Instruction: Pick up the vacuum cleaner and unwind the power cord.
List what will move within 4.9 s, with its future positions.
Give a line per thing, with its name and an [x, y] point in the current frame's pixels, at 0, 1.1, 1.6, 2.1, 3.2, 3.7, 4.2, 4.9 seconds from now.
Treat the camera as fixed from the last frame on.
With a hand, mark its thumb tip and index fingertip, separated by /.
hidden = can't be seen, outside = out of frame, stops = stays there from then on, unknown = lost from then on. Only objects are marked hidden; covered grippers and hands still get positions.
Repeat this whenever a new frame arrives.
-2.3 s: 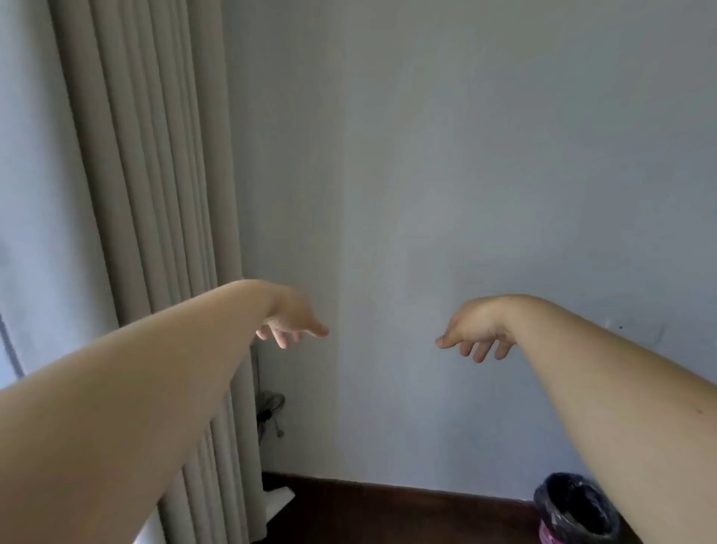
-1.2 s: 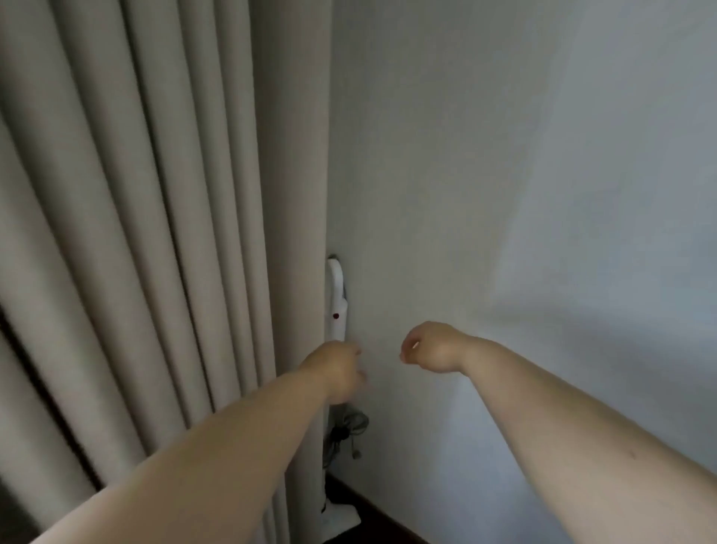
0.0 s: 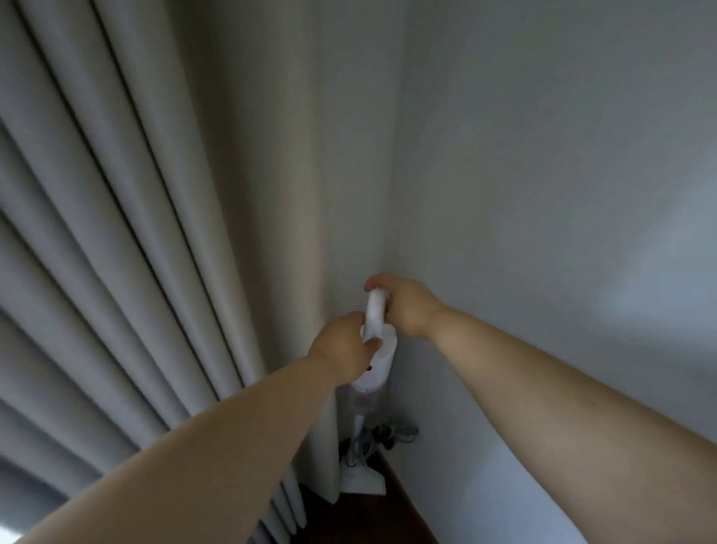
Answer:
white stick vacuum cleaner: [373, 370] outside outside outside outside outside outside outside
grey power cord with plug: [387, 435] outside outside outside outside outside outside outside
black cord strap: [383, 434] outside outside outside outside outside outside outside
left hand: [379, 335]/[368, 327] outside outside outside outside outside outside unknown
right hand: [380, 304]/[365, 287] outside outside outside unknown

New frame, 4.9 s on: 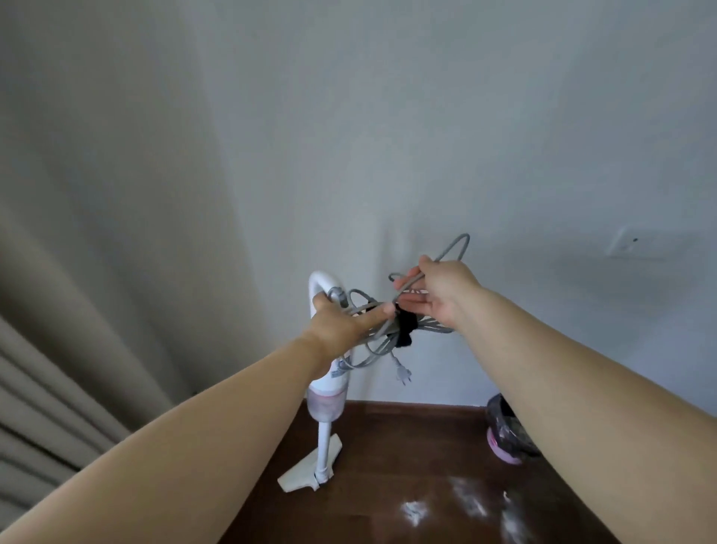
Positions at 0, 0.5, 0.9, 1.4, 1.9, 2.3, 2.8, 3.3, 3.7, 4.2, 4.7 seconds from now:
white stick vacuum cleaner: [328, 385] [327, 386] [327, 385] [324, 382] [328, 378] [344, 376] [422, 395] [521, 367] [510, 369] [486, 361] [477, 354]
grey power cord with plug: [392, 323] [375, 327] [371, 340] [372, 338] [390, 321] [428, 320] [495, 326] [558, 312] [554, 311] [535, 304] [528, 314]
black cord strap: [404, 325] [383, 329] [381, 343] [380, 333] [405, 303] [450, 309] [513, 324] [553, 285] [547, 294] [527, 287] [527, 298]
left hand: [392, 308]/[333, 296] [348, 318]/[339, 312] [347, 322]/[337, 313] [341, 320]/[335, 311] [367, 315]/[348, 302] [366, 291]/[369, 315] [483, 307]/[472, 316] [577, 278]/[542, 317] [559, 297]/[540, 323] [535, 287]/[527, 311] [534, 299]/[513, 293]
right hand: [423, 257]/[410, 276] [410, 321]/[398, 313] [382, 314]/[366, 321] [380, 319]/[369, 320] [420, 289]/[409, 287] [465, 299]/[449, 292] [530, 309]/[524, 303] [560, 294]/[556, 288] [561, 288]/[553, 298] [537, 272]/[540, 290] [522, 288]/[513, 302]

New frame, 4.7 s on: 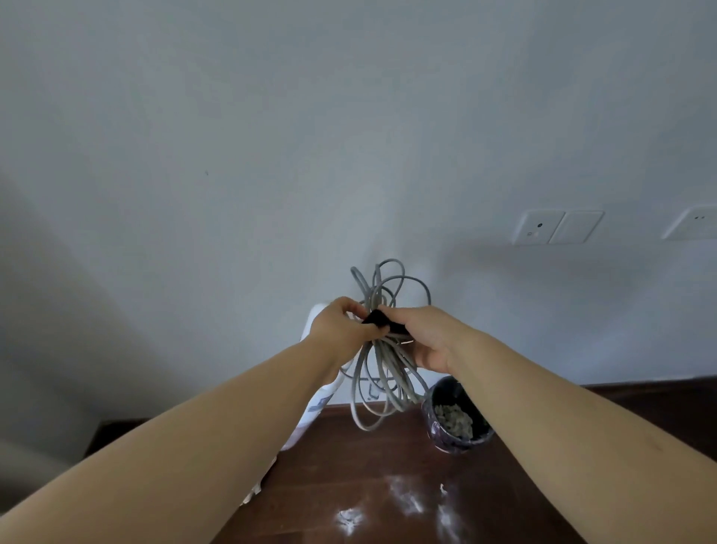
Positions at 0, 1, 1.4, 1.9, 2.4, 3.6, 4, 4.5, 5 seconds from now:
white stick vacuum cleaner: [315, 404] [302, 397] [315, 391] [316, 399] [311, 402] [308, 402] [305, 403] [297, 389] [326, 392]
grey power cord with plug: [383, 342] [414, 326] [426, 315] [385, 318] [368, 318] [370, 317] [370, 317] [427, 343] [382, 439]
black cord strap: [383, 322] [382, 307] [416, 296] [386, 303] [371, 302] [383, 299] [383, 297] [454, 305] [408, 283]
left hand: [388, 325]/[368, 316] [351, 299]/[344, 311] [369, 304]/[357, 301] [390, 298]/[377, 317] [387, 320]/[374, 319] [374, 293]/[369, 316] [366, 298]/[366, 320] [351, 286]/[345, 297] [386, 313]/[387, 301]
right hand: [376, 311]/[370, 327] [394, 298]/[393, 304] [407, 283]/[402, 293] [372, 277]/[366, 292] [386, 317]/[365, 297] [379, 309]/[368, 313] [384, 311]/[375, 320] [458, 307]/[457, 312] [434, 254]/[429, 265]

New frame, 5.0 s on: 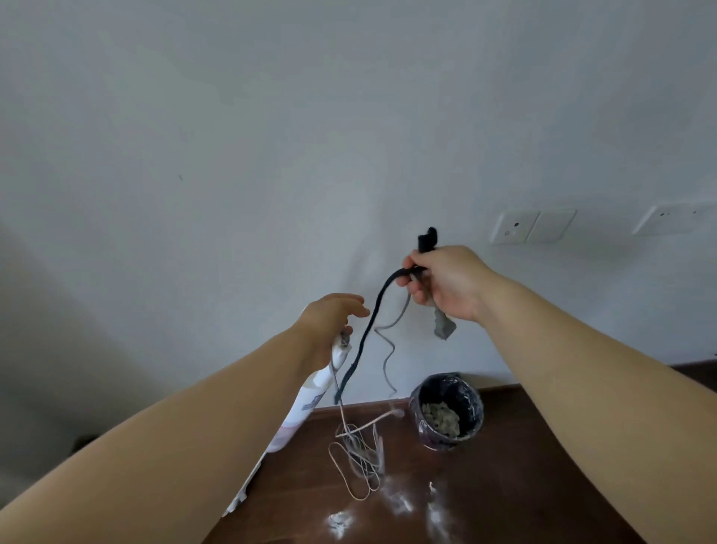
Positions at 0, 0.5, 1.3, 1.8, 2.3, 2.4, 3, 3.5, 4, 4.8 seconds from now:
white stick vacuum cleaner: [307, 398] [285, 401] [266, 413] [249, 423] [233, 434] [235, 431] [224, 414] [223, 411] [229, 405] [228, 395]
grey power cord with plug: [363, 443] [328, 459] [316, 469] [304, 475] [280, 484] [278, 484] [274, 484] [265, 480] [259, 486] [274, 464]
black cord strap: [387, 286] [364, 286] [389, 282] [310, 305] [267, 292] [267, 288] [257, 319] [246, 323] [247, 335] [266, 299]
left hand: [365, 317]/[366, 304] [337, 309]/[343, 303] [324, 315]/[314, 327] [323, 332]/[321, 346] [272, 324]/[282, 330] [256, 328]/[261, 338] [246, 342]/[252, 327] [239, 333]/[241, 351] [225, 325]/[223, 327] [253, 303]/[251, 315]
right hand: [411, 256]/[406, 267] [375, 254]/[355, 275] [397, 268]/[384, 273] [299, 310]/[297, 323] [254, 307]/[252, 313] [258, 303]/[255, 307] [251, 301]/[243, 297] [260, 309]/[244, 298] [273, 312]/[252, 295] [264, 288]/[257, 293]

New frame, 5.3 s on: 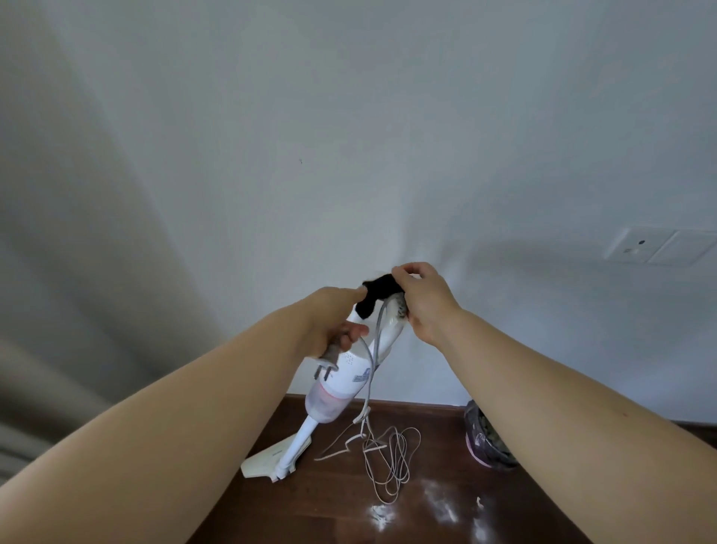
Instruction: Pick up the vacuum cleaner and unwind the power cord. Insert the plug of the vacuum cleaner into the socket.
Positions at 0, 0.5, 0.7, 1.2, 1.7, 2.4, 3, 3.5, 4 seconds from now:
white stick vacuum cleaner: [343, 377] [364, 390] [382, 392] [419, 401] [470, 409] [587, 352] [675, 382] outside outside
grey power cord with plug: [383, 451] [387, 452] [393, 459] [419, 469] [550, 482] [644, 435] outside outside outside
black cord strap: [380, 289] [408, 296] [421, 300] [453, 319] [523, 364] [626, 328] outside outside outside
left hand: [364, 289]/[358, 313] [430, 306]/[424, 325] [442, 320]/[432, 333] [462, 332]/[456, 346] [532, 366]/[501, 347] [646, 336]/[631, 345] [707, 375]/[659, 340] outside outside
right hand: [391, 270]/[392, 271] [407, 281]/[404, 298] [441, 307]/[431, 289] [468, 355]/[471, 366] [617, 358]/[628, 345] [708, 279]/[716, 285] outside outside outside

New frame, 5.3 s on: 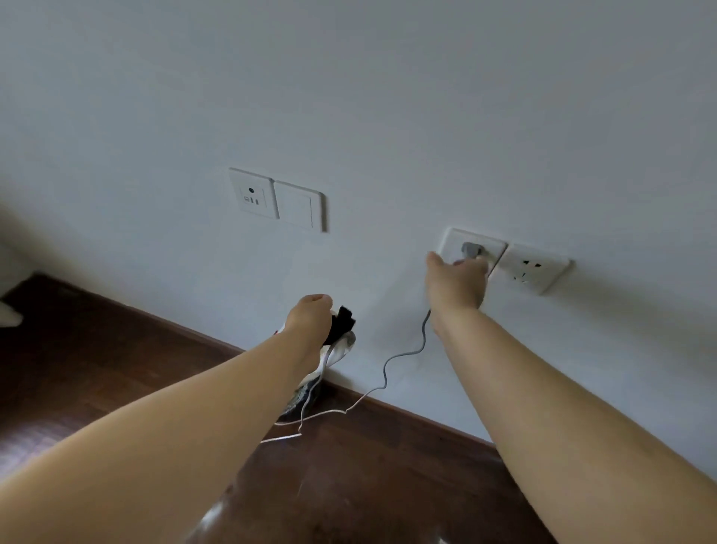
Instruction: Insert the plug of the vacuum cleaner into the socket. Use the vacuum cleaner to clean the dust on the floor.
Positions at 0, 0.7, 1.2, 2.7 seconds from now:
white stick vacuum cleaner: [319, 361] [71, 469] outside outside
grey power cord with plug: [364, 396] outside stops
black cord strap: [341, 324] [140, 443] outside outside
left hand: [329, 299]/[336, 294] [50, 413]/[69, 420] outside outside
right hand: [431, 255]/[447, 265] [106, 415]/[110, 423] outside outside

